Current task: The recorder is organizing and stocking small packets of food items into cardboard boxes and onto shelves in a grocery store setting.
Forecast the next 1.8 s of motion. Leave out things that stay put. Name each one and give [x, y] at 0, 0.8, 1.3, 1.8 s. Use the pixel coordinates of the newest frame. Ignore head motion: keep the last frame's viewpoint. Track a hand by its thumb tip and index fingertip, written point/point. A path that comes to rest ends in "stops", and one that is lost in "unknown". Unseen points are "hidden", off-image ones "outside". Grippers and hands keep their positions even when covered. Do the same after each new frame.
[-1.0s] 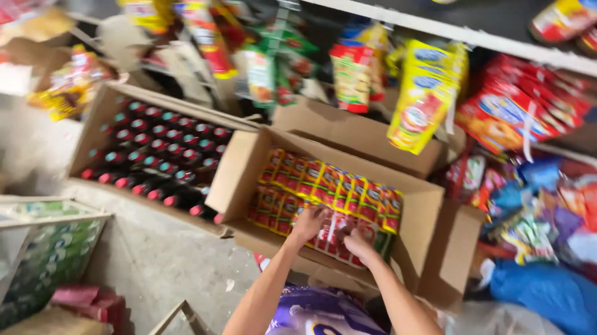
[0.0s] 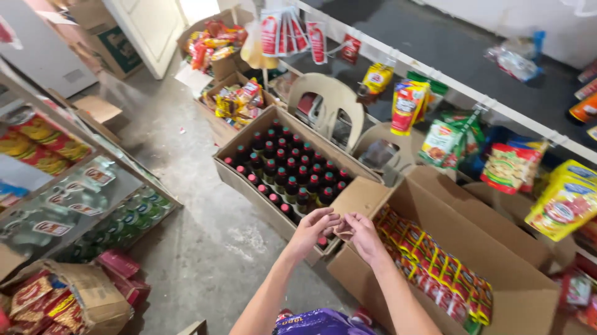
left hand: [327, 216]/[334, 209] [260, 171]/[262, 162] [273, 118]/[278, 114] [278, 94]/[283, 92]
right hand: [348, 214]/[345, 220] [273, 161]/[269, 167] [292, 119]/[287, 125] [298, 100]/[292, 105]

